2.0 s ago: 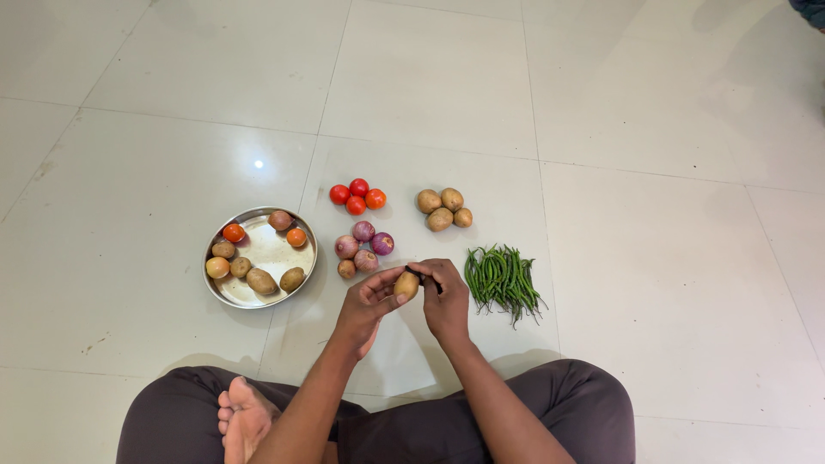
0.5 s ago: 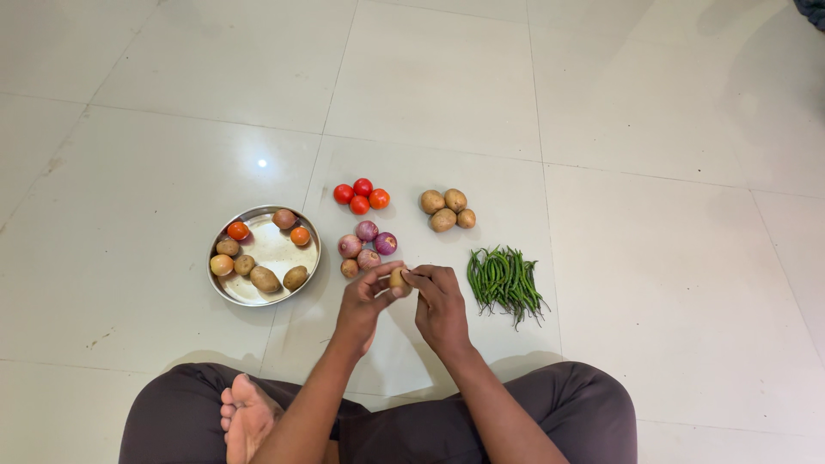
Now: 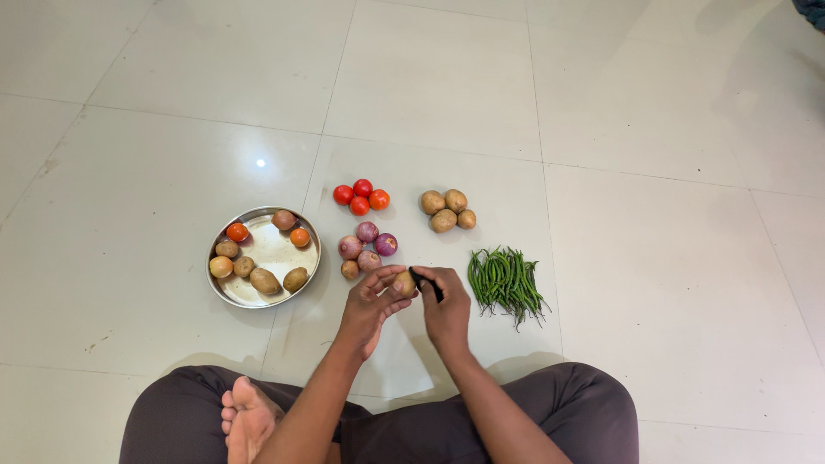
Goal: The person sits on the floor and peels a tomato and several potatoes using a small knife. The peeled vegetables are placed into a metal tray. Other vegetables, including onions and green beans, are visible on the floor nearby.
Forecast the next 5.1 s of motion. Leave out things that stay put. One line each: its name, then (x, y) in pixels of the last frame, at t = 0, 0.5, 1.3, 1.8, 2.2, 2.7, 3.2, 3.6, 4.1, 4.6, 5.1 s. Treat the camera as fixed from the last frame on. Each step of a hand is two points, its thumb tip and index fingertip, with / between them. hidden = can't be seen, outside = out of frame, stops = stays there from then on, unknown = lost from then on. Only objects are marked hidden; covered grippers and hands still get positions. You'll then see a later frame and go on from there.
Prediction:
brown potato: (405, 284) (408, 286) (403, 282) (399, 281) (396, 277) (403, 277) (406, 281) (405, 285) (390, 266) (467, 206) (461, 207)
small black cloth: (427, 284) (421, 277) hidden hidden (419, 280) (429, 291) (422, 281) (417, 275) (396, 301) (401, 318) (405, 336)
left hand: (401, 285)/(403, 267) (412, 300)/(407, 273) (403, 292)/(407, 268) (408, 295)/(408, 263) (401, 291)/(389, 258) (406, 292)/(400, 264) (409, 303)/(407, 264) (408, 302)/(406, 265) (402, 276)/(389, 255) (460, 220)/(471, 198) (405, 276)/(405, 256)
right hand: (424, 282)/(419, 269) (427, 281)/(414, 268) (426, 288)/(410, 269) (419, 290)/(406, 276) (426, 286)/(414, 268) (427, 286)/(416, 270) (428, 286)/(416, 269) (425, 282)/(411, 267) (405, 308)/(393, 301) (407, 313)/(409, 309) (421, 343)/(400, 339)

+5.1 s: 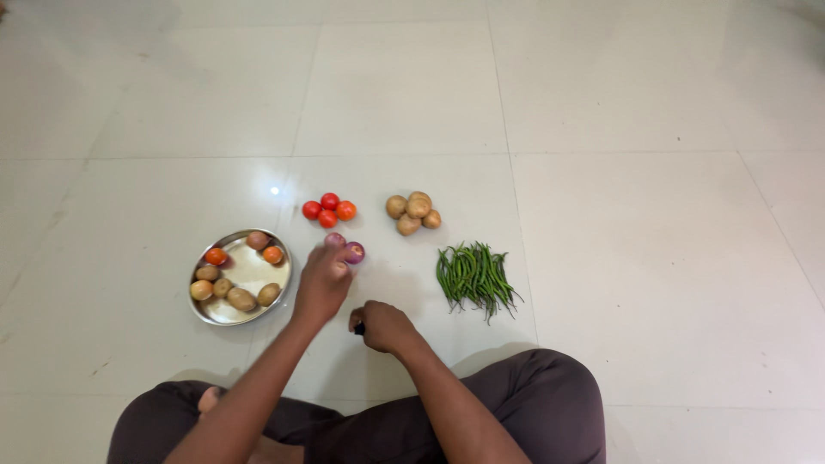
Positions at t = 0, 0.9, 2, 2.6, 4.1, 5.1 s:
yellow-orange tomato: (201, 290) (201, 290) (205, 269) (187, 270) (341, 266) (344, 270)
small black cloth: (360, 327) (355, 377) (364, 268) (355, 278) (356, 264) (356, 263)
left hand: (348, 269)/(346, 251) (297, 448)/(280, 439) (196, 270)/(192, 256) (195, 280)/(183, 258) (341, 280)/(332, 260) (334, 281)/(341, 257)
right hand: (376, 333)/(355, 331) (370, 379)/(353, 391) (371, 253)/(363, 252) (364, 272)/(353, 262) (361, 265)/(349, 256) (362, 262)/(345, 252)

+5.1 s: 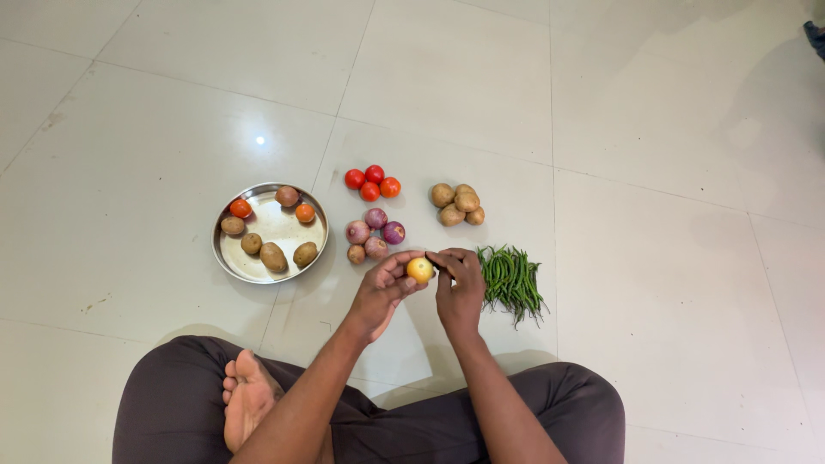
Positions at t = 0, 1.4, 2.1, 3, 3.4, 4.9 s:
yellow-orange tomato: (419, 269) (412, 269) (387, 272) (387, 273) (403, 269) (399, 283)
small black cloth: (440, 266) (446, 261) (419, 273) (431, 274) (416, 286) (426, 268)
left hand: (415, 280)/(421, 256) (409, 275)/(414, 254) (407, 266)/(406, 266) (405, 267)/(397, 265) (409, 276)/(406, 257) (427, 286)/(419, 285)
right hand: (444, 266)/(432, 252) (446, 261)/(445, 246) (424, 271)/(423, 269) (434, 267)/(433, 267) (425, 284)/(417, 264) (434, 267)/(440, 254)

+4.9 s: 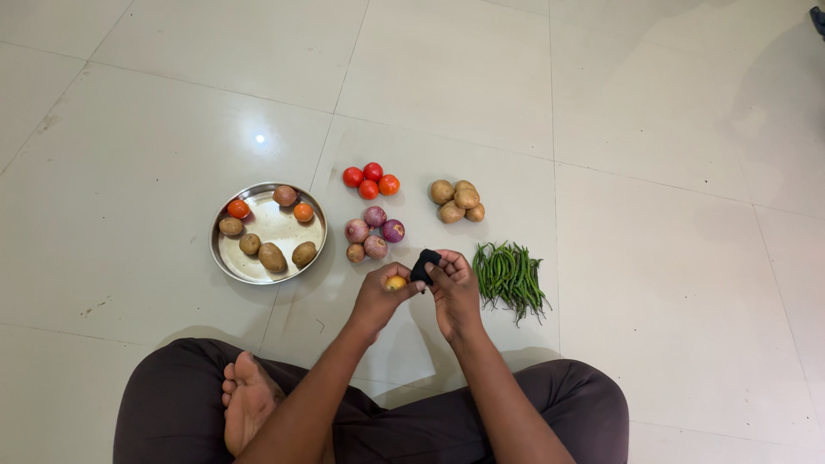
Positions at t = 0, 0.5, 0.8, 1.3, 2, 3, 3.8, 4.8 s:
yellow-orange tomato: (396, 282) (376, 275) (396, 286) (387, 279) (401, 265) (407, 265) (405, 265) (414, 269)
left hand: (424, 285)/(416, 284) (396, 263)/(390, 271) (405, 261)/(406, 281) (410, 267)/(409, 283) (407, 279)/(408, 256) stops
right hand: (431, 265)/(437, 252) (434, 261)/(436, 248) (427, 261)/(425, 259) (430, 263)/(434, 254) (422, 279)/(414, 265) (423, 283)/(409, 265) (424, 278)/(411, 260) (433, 268)/(424, 254)

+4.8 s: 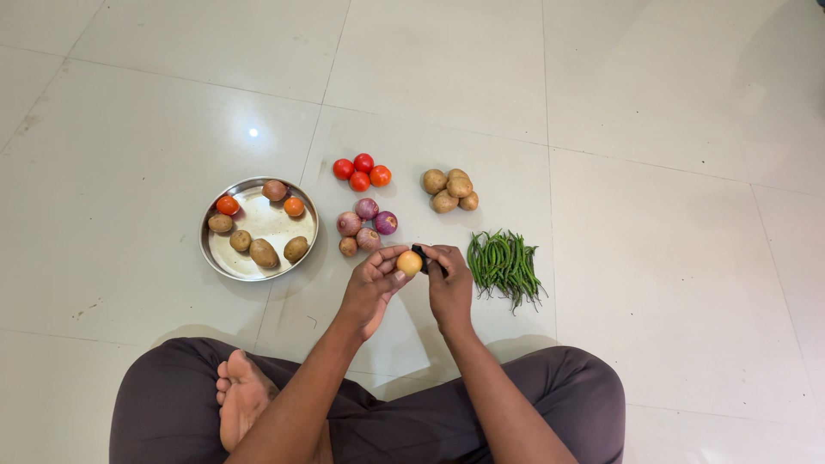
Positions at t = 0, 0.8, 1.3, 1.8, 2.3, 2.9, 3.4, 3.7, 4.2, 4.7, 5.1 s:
right hand: (428, 261)/(419, 247) (427, 260)/(414, 246) (432, 264)/(420, 249) (418, 276)/(402, 258) (431, 263)/(419, 247) (430, 264)/(416, 249) (424, 275)/(409, 257) (435, 263)/(423, 247) (422, 267)/(413, 249) (438, 259)/(431, 245) (416, 278)/(402, 256)

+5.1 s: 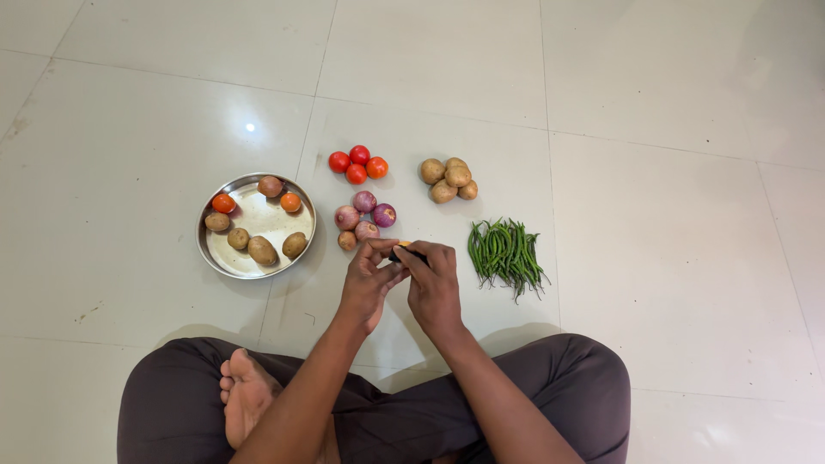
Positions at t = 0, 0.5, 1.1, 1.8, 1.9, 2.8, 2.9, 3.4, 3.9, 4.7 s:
yellow-orange tomato: (402, 246) (405, 253) (409, 256) (409, 253) (406, 253) (403, 252) (402, 255) (404, 257) (397, 261) (384, 278)
small black cloth: (409, 255) (419, 246) (422, 248) (423, 249) (426, 251) (407, 261) (409, 260) (420, 257) (412, 266) (398, 284)
left hand: (400, 266)/(394, 243) (402, 264)/(399, 240) (403, 265)/(405, 240) (403, 263)/(405, 239) (401, 260)/(403, 238) (401, 268)/(401, 246) (405, 269)/(403, 248) (400, 264)/(402, 243) (400, 272)/(397, 253) (394, 290)/(390, 268)
right hand: (414, 269)/(398, 248) (430, 252)/(417, 236) (432, 250)/(419, 238) (431, 252)/(421, 238) (433, 252)/(423, 237) (420, 269)/(404, 252) (422, 268)/(404, 254) (425, 264)/(418, 247) (422, 272)/(408, 255) (410, 288)/(396, 276)

